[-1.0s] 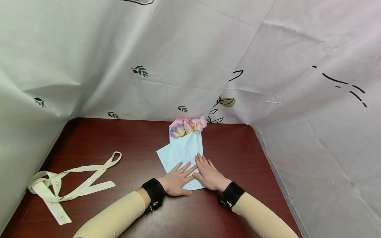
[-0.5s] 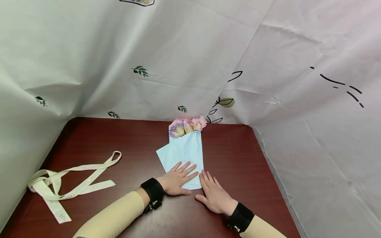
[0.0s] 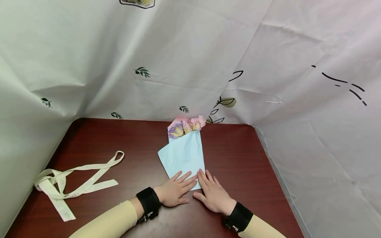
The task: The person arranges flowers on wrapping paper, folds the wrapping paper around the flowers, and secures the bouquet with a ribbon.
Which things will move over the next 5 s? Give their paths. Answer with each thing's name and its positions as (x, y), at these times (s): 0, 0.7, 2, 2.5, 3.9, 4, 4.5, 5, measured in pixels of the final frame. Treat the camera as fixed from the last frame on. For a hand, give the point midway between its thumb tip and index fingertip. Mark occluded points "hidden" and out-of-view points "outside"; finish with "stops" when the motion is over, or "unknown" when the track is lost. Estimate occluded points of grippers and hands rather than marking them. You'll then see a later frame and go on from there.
flower bouquet in light blue paper: (185, 151) (185, 151) (185, 152) (187, 154) (254, 151) (255, 151) stops
left hand: (194, 194) (190, 201) (187, 200) (181, 188) stops

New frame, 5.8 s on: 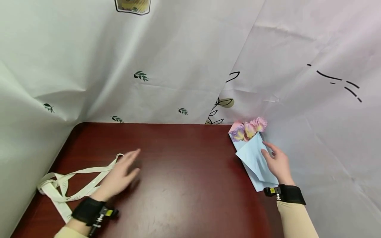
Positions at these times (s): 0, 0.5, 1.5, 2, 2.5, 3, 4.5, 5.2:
cream ribbon: (72, 184) (80, 183) (143, 190) (159, 180) (164, 168) (165, 167) (165, 153) (165, 159)
left hand: (138, 162) (89, 175) (162, 174) (155, 170) (136, 163) (132, 165) (89, 151) (102, 162)
right hand: (267, 146) (250, 143) (158, 176) (173, 172) (193, 162) (198, 163) (244, 145) (228, 158)

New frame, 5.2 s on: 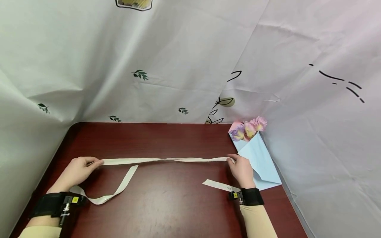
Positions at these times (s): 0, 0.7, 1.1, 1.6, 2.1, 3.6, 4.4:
left hand: (101, 164) (125, 167) (126, 192) (120, 193) (125, 180) (123, 181) (134, 178)
right hand: (229, 158) (205, 166) (209, 187) (221, 183) (278, 158) (273, 167) (260, 164)

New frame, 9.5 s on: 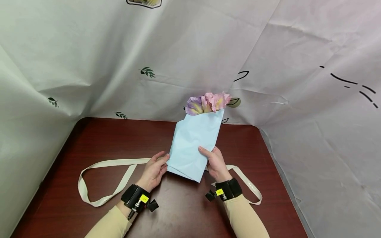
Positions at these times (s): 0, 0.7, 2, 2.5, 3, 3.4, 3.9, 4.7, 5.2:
flower bouquet in light blue paper: (195, 138) (198, 135) (195, 140) (191, 141) (191, 143) (189, 143) (185, 147) (190, 143) (183, 146)
left hand: (165, 154) (176, 151) (179, 165) (172, 142) (174, 139) (174, 143) (172, 141) (178, 166) (172, 172)
right hand: (200, 146) (200, 144) (199, 147) (194, 149) (194, 151) (194, 152) (191, 155) (195, 151) (188, 153)

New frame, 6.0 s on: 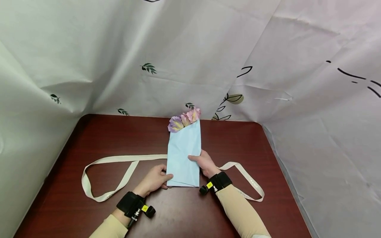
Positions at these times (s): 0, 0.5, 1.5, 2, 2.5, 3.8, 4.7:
cream ribbon: (161, 157) (161, 157) (161, 157) (161, 157) (164, 160) (162, 160) (207, 153)
left hand: (172, 177) (169, 180) (169, 179) (169, 165) (168, 164) (138, 161) (179, 151)
right hand: (190, 153) (191, 152) (196, 153) (199, 154) (204, 156) (225, 165) (211, 144)

